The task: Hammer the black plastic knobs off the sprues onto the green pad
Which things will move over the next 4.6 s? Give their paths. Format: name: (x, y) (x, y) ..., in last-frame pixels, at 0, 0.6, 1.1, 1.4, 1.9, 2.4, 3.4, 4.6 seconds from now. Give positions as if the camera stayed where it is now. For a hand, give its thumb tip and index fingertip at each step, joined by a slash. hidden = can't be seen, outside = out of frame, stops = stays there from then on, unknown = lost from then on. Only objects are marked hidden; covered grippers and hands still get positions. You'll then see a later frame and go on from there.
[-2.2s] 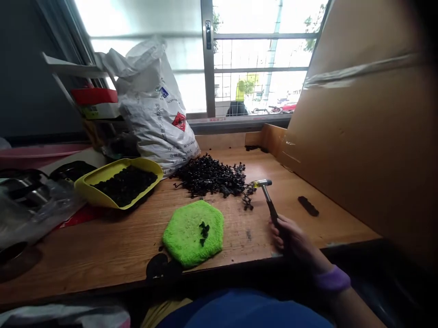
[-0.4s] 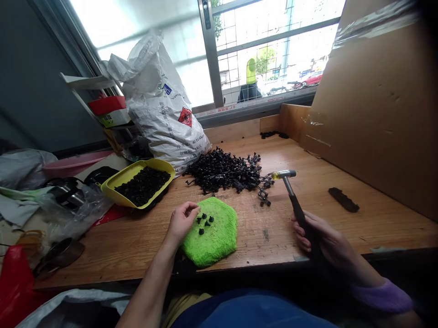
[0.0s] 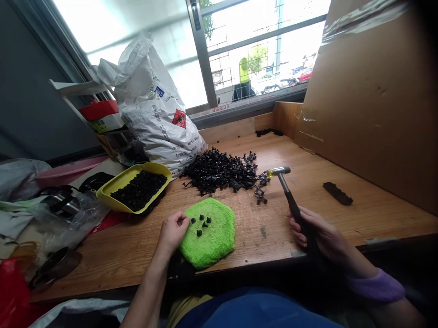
small mallet with black handle and yellow tip: (294, 209) (298, 206) (299, 202) (300, 201) (296, 205) (296, 204) (289, 204) (213, 215)
black plastic sprue with knobs: hidden hidden hidden hidden hidden (203, 164) (185, 219) (184, 219)
left hand: (190, 219)/(188, 224) (206, 224)/(205, 229) (252, 196)/(248, 187) (265, 196)/(261, 188) (238, 178)/(237, 180) (207, 165)/(208, 164) (185, 216)/(185, 213) (187, 214)/(182, 214)
right hand: (299, 213)/(294, 216) (300, 213)/(295, 216) (305, 208)/(297, 211) (305, 208)/(298, 211) (304, 210)/(295, 214) (303, 210)/(294, 213) (293, 215)/(289, 217) (226, 218)/(230, 224)

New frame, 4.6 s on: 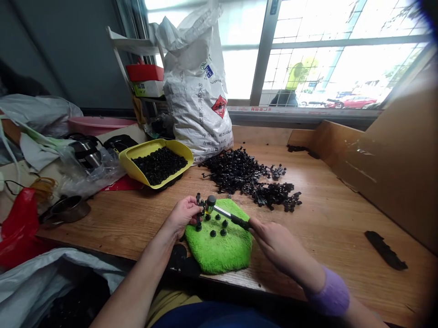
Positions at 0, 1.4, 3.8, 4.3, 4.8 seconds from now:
small mallet with black handle and yellow tip: (236, 220) (260, 216) (304, 232) (349, 242) (355, 242)
left hand: (206, 207)/(200, 204) (213, 211)/(216, 205) unknown
right hand: (251, 229)/(253, 236) (277, 233)/(268, 235) (314, 245)/(308, 251) (351, 249)/(341, 250) (355, 248)/(345, 247)

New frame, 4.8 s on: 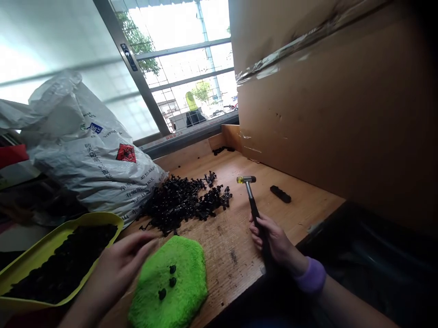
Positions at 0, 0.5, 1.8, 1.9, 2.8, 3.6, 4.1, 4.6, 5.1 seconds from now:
small mallet with black handle and yellow tip: (255, 212) (253, 210) (250, 216) (250, 216) (247, 219) (246, 219) (246, 220) (190, 282) (192, 265)
black plastic sprue with knobs: hidden (193, 185) (117, 266) (103, 304) hidden (146, 299) (149, 298) (144, 304) (143, 298)

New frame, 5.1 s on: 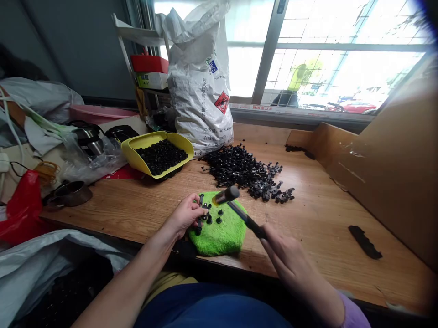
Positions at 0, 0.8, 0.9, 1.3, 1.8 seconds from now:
small mallet with black handle and yellow tip: (249, 221) (262, 230) (262, 230) (263, 230) (247, 230)
black plastic sprue with knobs: (203, 211) (213, 216) stops
left hand: (210, 210)/(201, 205) (215, 217)/(212, 210) stops
right hand: (258, 241)/(260, 248) (277, 250)/(274, 259) (278, 250)/(272, 256) (278, 250)/(276, 259) (269, 244)/(272, 253)

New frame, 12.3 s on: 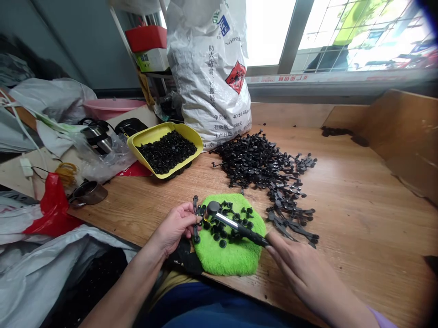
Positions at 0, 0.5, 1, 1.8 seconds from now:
small mallet with black handle and yellow tip: (242, 230) (248, 221) (245, 220) (250, 223)

